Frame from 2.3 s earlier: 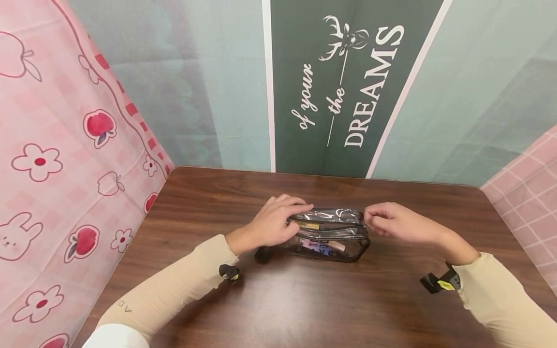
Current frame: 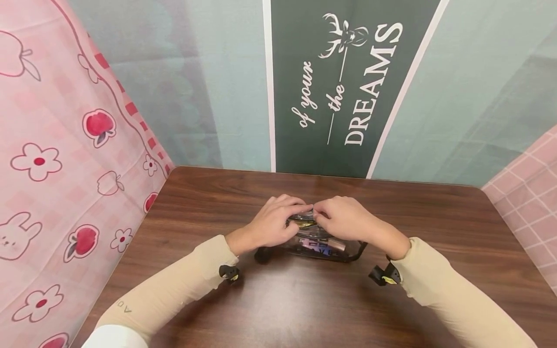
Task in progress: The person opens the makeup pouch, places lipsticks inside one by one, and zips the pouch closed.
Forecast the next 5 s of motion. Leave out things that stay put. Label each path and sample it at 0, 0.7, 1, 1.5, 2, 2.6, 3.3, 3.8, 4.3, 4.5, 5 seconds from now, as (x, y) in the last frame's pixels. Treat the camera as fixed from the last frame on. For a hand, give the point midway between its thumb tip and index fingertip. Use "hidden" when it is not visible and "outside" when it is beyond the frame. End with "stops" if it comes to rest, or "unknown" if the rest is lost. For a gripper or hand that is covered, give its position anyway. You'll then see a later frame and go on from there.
left hand: (309, 215) (312, 215) (314, 215) (314, 215) (315, 216) (317, 217) (331, 226) (332, 226) (331, 220) (328, 219) (321, 216)
right hand: (324, 221) (329, 220) (338, 220) (341, 217) (346, 218) (346, 219) (347, 219) (348, 218) stops

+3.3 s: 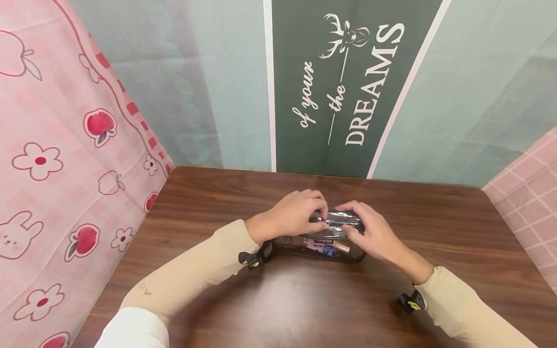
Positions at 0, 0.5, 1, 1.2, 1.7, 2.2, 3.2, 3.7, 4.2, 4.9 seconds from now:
left hand: (331, 226) (332, 226) (332, 221) (328, 220) (321, 217) (319, 214) (299, 207) (283, 206) (275, 211) (267, 216)

